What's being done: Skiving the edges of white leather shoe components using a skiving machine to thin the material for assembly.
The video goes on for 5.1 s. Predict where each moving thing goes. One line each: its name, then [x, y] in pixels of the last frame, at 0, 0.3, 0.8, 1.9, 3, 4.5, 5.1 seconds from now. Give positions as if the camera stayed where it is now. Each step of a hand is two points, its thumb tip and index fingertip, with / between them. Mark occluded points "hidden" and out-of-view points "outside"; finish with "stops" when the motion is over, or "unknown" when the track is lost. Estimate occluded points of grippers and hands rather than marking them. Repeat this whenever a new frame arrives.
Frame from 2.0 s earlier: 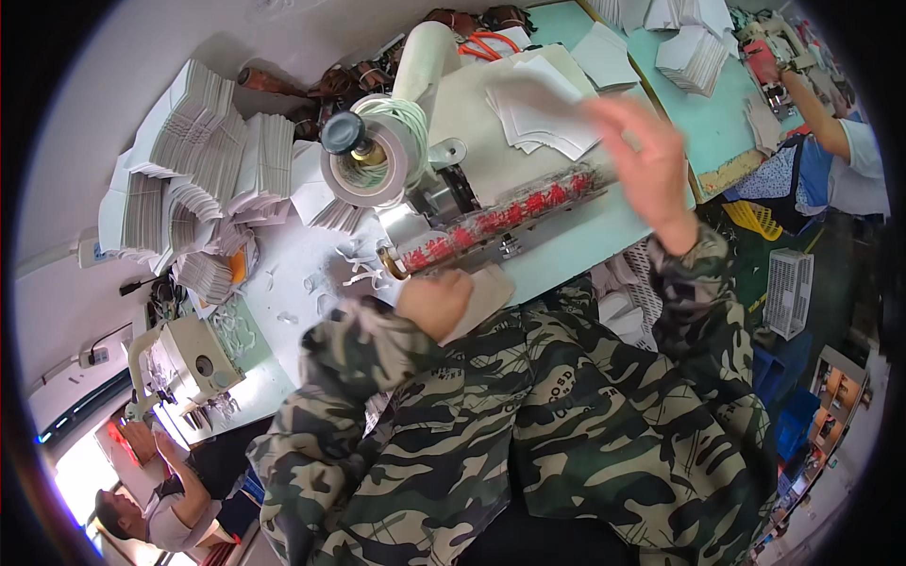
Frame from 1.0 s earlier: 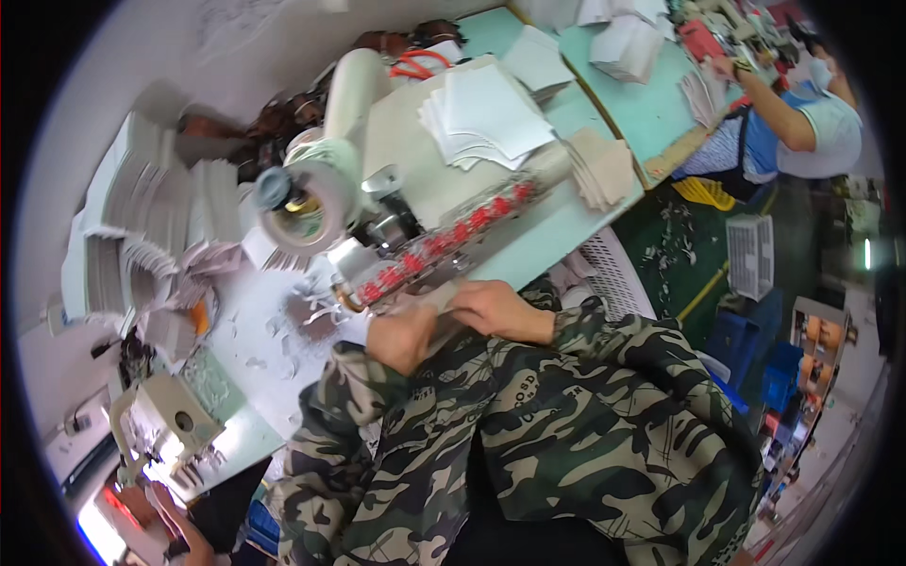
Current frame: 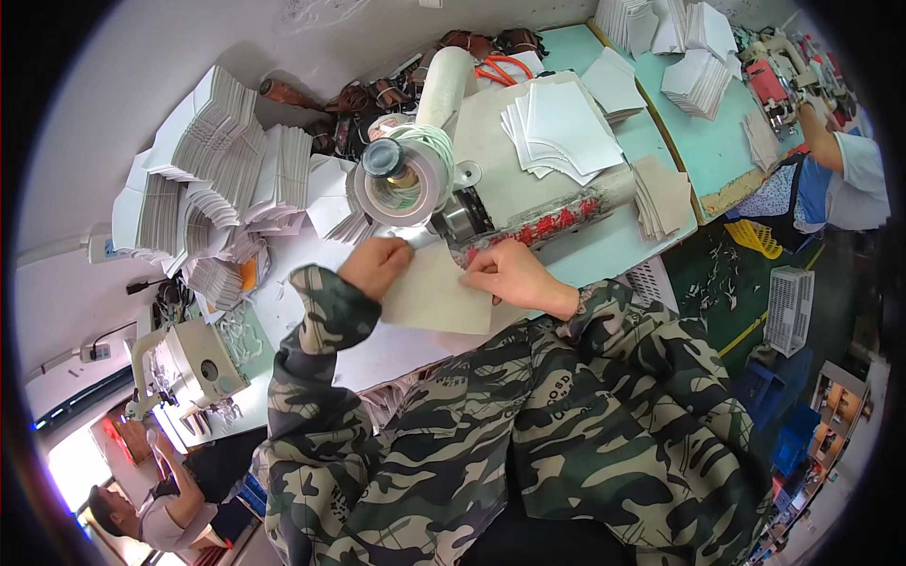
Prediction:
white leather shoe piece: [436, 293] [504, 237] [574, 127] [574, 127] [574, 127] hidden hidden
white leather shoe piece: hidden [489, 314] [489, 314] [427, 315] [487, 260] [579, 129] [579, 129]
white leather shoe piece: hidden hidden hidden hidden [457, 318] [413, 291] [474, 289]
left hand: [409, 254]/[406, 262] [436, 270]/[430, 263] [472, 309]/[471, 302] [424, 267]/[422, 265] [450, 242]/[448, 236] [409, 251]/[405, 247] [433, 277]/[446, 290]
right hand: [471, 288]/[472, 279] [549, 230]/[540, 212] [511, 307]/[505, 286] [469, 265]/[465, 255] [541, 252]/[533, 236] [479, 263]/[478, 247] [492, 257]/[492, 245]

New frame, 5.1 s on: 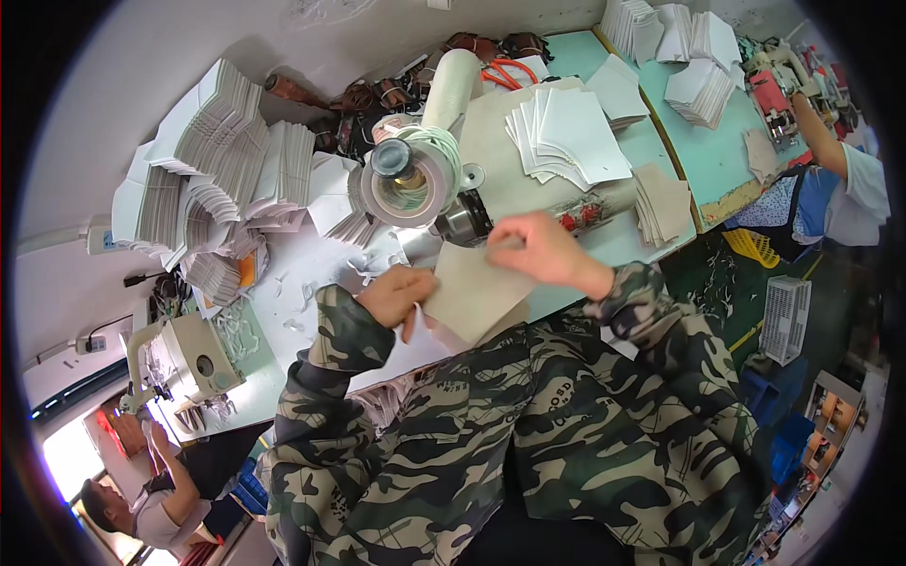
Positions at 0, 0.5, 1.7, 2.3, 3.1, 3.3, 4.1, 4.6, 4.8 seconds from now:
white leather shoe piece: [474, 291] [507, 247] [585, 135] [585, 135] hidden hidden hidden hidden hidden
white leather shoe piece: [472, 317] [472, 317] [486, 250] [457, 281] [586, 121] [588, 136] stops
white leather shoe piece: hidden hidden [480, 326] [480, 326] [480, 326] [480, 326] [415, 292] [471, 294] [444, 286]
left hand: [433, 278]/[446, 292] [433, 245]/[427, 235] [434, 240]/[432, 243] [440, 235]/[429, 238] [478, 299]/[476, 294] [470, 305]/[472, 298] [400, 253]/[398, 259] [424, 274]/[431, 292] [410, 245]/[408, 256]
right hand: [493, 260]/[493, 248] [553, 247]/[539, 227] [486, 211]/[484, 194] [484, 279]/[482, 270] [608, 164]/[608, 141] [546, 242]/[548, 215] [481, 246]/[478, 227] [488, 260]/[493, 253] [474, 273]/[474, 268]

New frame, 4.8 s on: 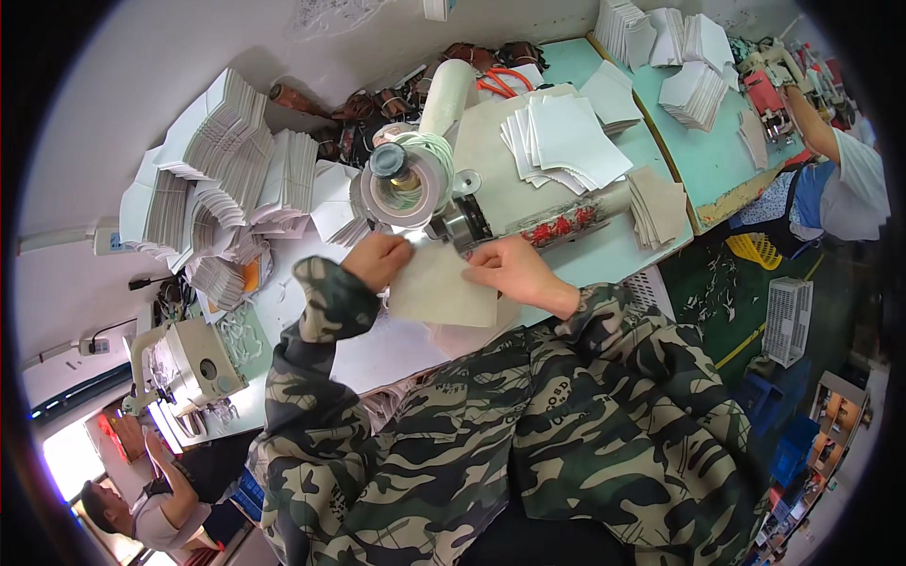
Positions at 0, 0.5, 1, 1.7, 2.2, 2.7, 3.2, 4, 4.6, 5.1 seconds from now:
white leather shoe piece: [443, 287] [591, 141] [591, 141] [591, 141] [591, 141] hidden hidden hidden hidden hidden
white leather shoe piece: [467, 338] [467, 338] [477, 308] [483, 274] [495, 258] [582, 142] [582, 142] [582, 142] [582, 142] hidden
white leather shoe piece: hidden hidden hidden hidden [480, 324] [480, 324] [473, 324] [498, 250] [470, 276] [586, 141]
left hand: [410, 250]/[408, 260] [468, 307]/[469, 303] [452, 289]/[447, 284] [434, 280]/[446, 295] [441, 241]/[432, 257] [460, 314]/[458, 310] [463, 321]/[463, 315] [428, 251]/[428, 248] [437, 232]/[430, 235] [457, 312]/[455, 308]
right hand: [473, 277]/[473, 272] [563, 208]/[566, 185] [492, 301]/[503, 290] [496, 238]/[497, 230] [524, 260]/[517, 245] [504, 308]/[501, 287] [496, 318]/[496, 298] [487, 216]/[478, 196] [498, 276]/[496, 267] [536, 250]/[537, 227]

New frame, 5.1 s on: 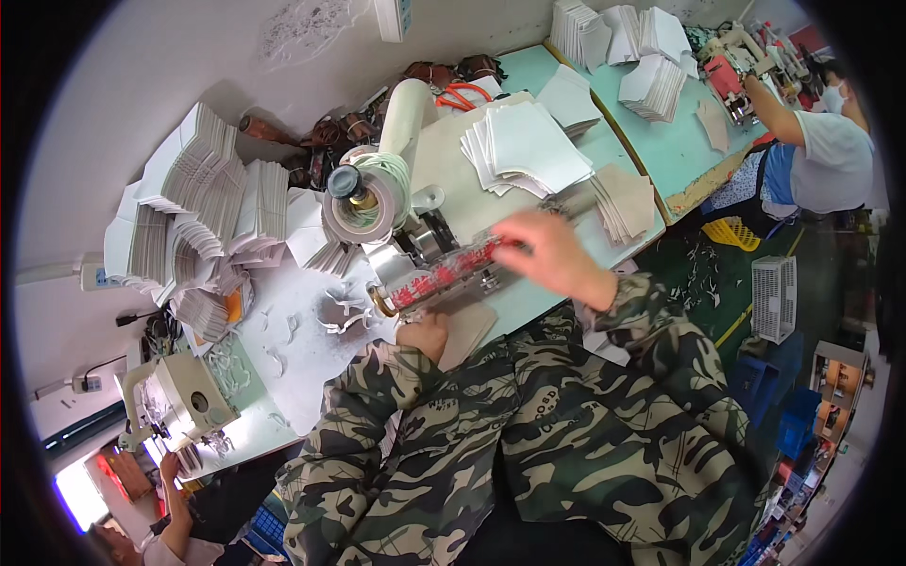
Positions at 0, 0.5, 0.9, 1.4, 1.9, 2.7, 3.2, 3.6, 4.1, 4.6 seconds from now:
white leather shoe piece: [469, 333] [455, 339] [381, 319] [453, 270] [440, 285] [540, 130] stops
white leather shoe piece: hidden hidden [451, 335] [451, 335] [451, 335] [451, 335] [459, 327] [385, 325] [409, 290] [423, 311]
left hand: [436, 328]/[434, 324] [441, 343]/[437, 336] [385, 281]/[380, 284] [401, 285]/[412, 300] [410, 243]/[401, 251] [442, 320]/[443, 307] [448, 330]/[448, 318] [380, 291]/[375, 291] [399, 256]/[400, 243] [386, 289]/[393, 303]
right hand: [502, 258]/[501, 235] [475, 321]/[470, 301] [445, 297]/[454, 286] [462, 240]/[460, 229] [483, 280]/[480, 270] [487, 324]/[483, 304] [486, 338]/[480, 310] [441, 303]/[446, 295] [450, 248]/[439, 228] [450, 291]/[455, 283]

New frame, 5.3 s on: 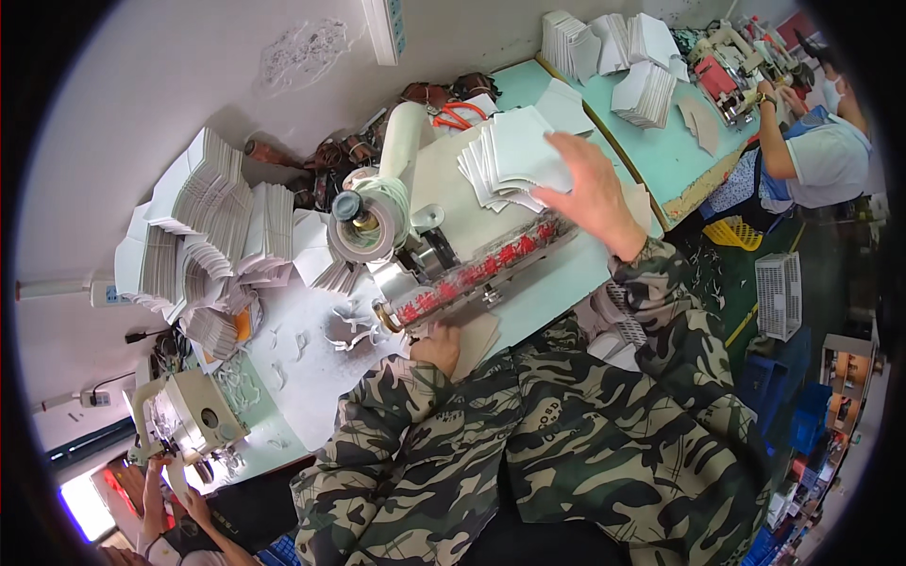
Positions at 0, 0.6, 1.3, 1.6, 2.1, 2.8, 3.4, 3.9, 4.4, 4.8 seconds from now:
white leather shoe piece: [477, 338] [458, 339] [462, 283] [440, 332] [484, 266] [550, 149] [550, 149] [550, 149] hidden hidden
white leather shoe piece: hidden hidden [458, 347] [458, 347] [458, 347] [457, 350] [452, 290] [423, 323] [531, 135] [544, 151]
white leather shoe piece: hidden hidden hidden hidden hidden hidden [447, 359] [447, 359] [447, 359] [466, 343]
left hand: [451, 339]/[450, 335] [440, 345]/[440, 332] [416, 275]/[414, 273] [406, 312]/[418, 321] [425, 301]/[422, 300] [442, 346]/[436, 342] [417, 270]/[416, 246] [395, 297]/[392, 304] [460, 349]/[460, 343] [441, 345]/[442, 335]
right hand: [546, 178]/[551, 145] [474, 330]/[471, 311] [456, 243]/[446, 225] [461, 301]/[465, 294] [525, 256]/[515, 241] [479, 333]/[471, 318] [451, 249]/[445, 232] [450, 314]/[454, 314] [564, 174]/[564, 154] [486, 341]/[478, 316]

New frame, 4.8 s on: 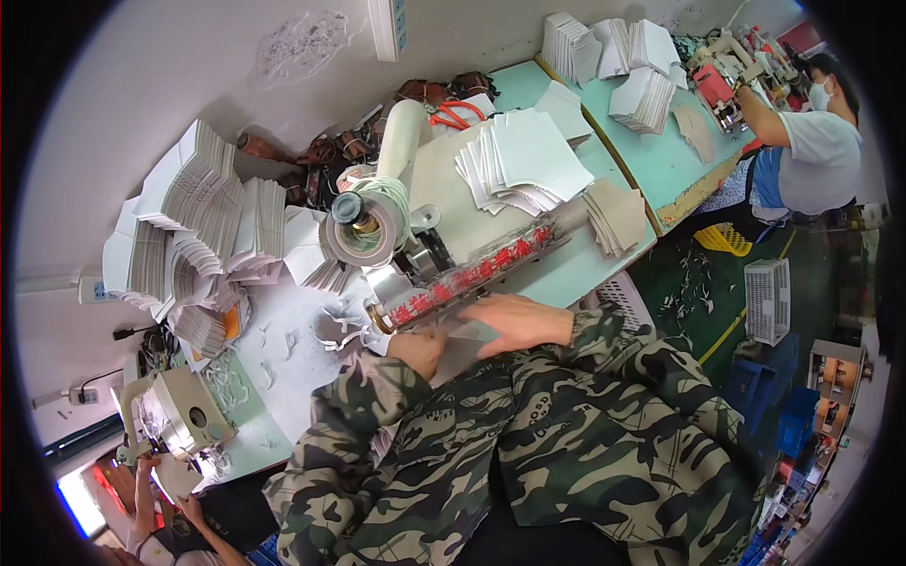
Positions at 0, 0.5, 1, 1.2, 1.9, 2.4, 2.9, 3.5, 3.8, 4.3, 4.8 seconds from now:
white leather shoe piece: [459, 344] [381, 327] [448, 304] [414, 328] [541, 153] [541, 153] [541, 153] [541, 153] [541, 153] hidden hidden
white leather shoe piece: hidden [422, 361] [422, 361] [422, 361] [422, 361] [453, 353] [386, 330] [446, 310] [418, 320] [538, 151] [538, 151]
left hand: [431, 345]/[433, 335] [379, 291]/[379, 294] [413, 307]/[425, 323] [391, 299]/[393, 312] [439, 345]/[428, 337] [435, 349]/[437, 342] [382, 294]/[378, 304] [409, 316]/[423, 334] [390, 291]/[389, 301] [457, 332]/[454, 330] [453, 343]/[447, 331]
right hand: [478, 342]/[470, 317] [451, 294]/[446, 283] [465, 269]/[466, 260] [444, 315]/[445, 305] [523, 228]/[524, 200] [471, 350]/[455, 323] [444, 301]/[450, 289] [457, 278]/[459, 270] [444, 307]/[446, 300] [531, 212]/[532, 190] [498, 337]/[495, 318]

